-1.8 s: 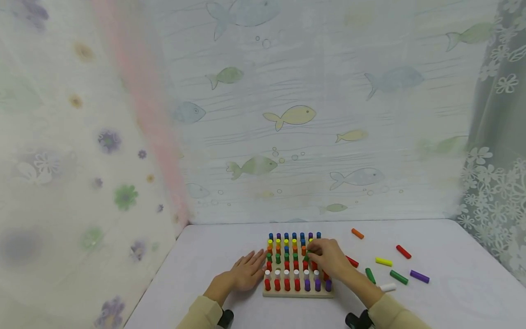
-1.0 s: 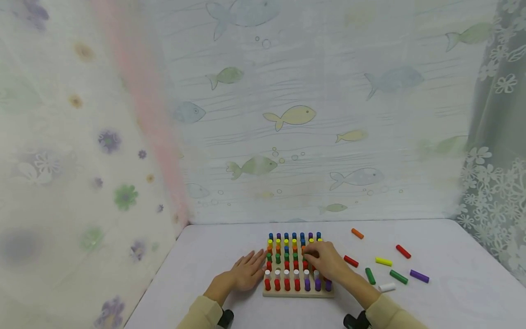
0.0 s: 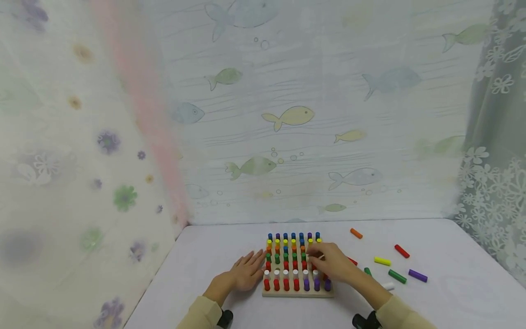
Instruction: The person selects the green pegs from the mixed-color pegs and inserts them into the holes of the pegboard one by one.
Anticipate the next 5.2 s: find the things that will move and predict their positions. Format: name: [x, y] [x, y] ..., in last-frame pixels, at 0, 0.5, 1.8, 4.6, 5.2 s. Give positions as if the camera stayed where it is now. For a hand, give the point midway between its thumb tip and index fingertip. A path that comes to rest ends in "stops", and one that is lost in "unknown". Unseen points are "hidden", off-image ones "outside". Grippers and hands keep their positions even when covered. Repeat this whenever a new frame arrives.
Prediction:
green wooden peg: [397, 276] hidden [397, 277] [355, 264] [343, 261]
right hand: [305, 257] [328, 256] [386, 273] [350, 260] [338, 256]

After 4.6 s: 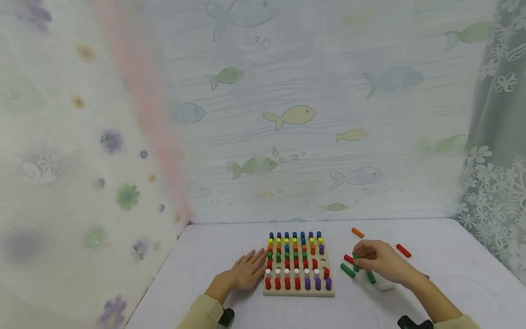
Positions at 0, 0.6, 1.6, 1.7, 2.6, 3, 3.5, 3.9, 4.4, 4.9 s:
green wooden peg: [356, 263] [344, 260] [331, 258] [329, 258] [317, 256] stops
right hand: [351, 259] [339, 256] [326, 255] [325, 254] [314, 253] [312, 255] [310, 256] [314, 253] [335, 252] [355, 258]

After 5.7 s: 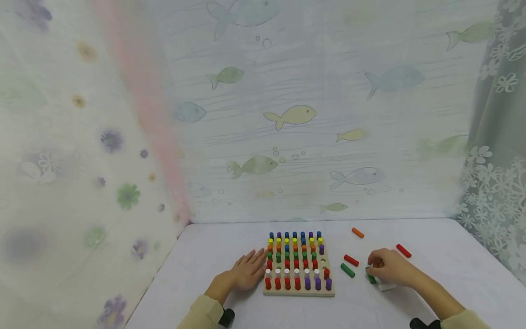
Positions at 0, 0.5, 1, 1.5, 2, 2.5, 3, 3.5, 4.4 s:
green wooden peg: [371, 276] [370, 276] [372, 276] [374, 271] [366, 264] [358, 263] [351, 262] [343, 259] [331, 258]
right hand: [364, 268] [363, 270] [363, 270] [365, 265] [360, 259] [353, 259] [345, 257] [338, 254] [328, 254]

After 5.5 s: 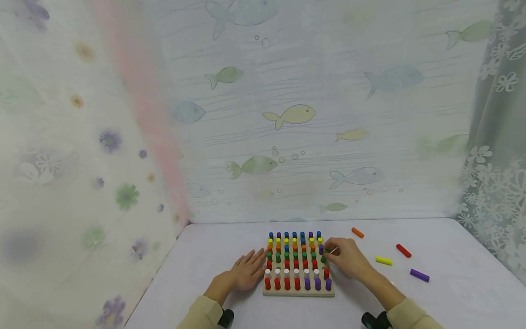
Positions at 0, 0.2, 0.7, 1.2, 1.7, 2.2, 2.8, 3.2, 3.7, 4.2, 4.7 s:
green wooden peg: [348, 270] [348, 270] [348, 270] [348, 270] [348, 270] [348, 270] [345, 268] [342, 266] [344, 262] [346, 261] [339, 261]
right hand: [321, 253] [321, 254] [318, 256] [324, 254] [339, 257] [342, 265] [338, 270] [336, 270] [338, 265] [340, 259] [335, 259]

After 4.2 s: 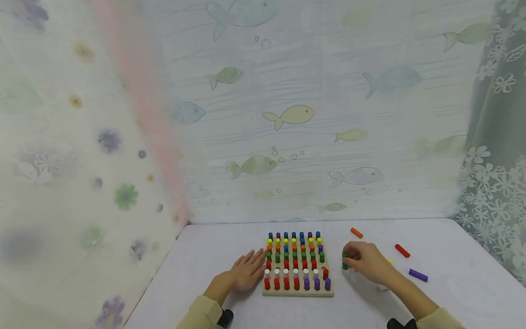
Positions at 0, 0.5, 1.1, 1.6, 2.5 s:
green wooden peg: [345, 261] [339, 261] [331, 263] [326, 262] [326, 264]
right hand: [339, 259] [334, 260] [327, 261] [322, 262] [320, 265]

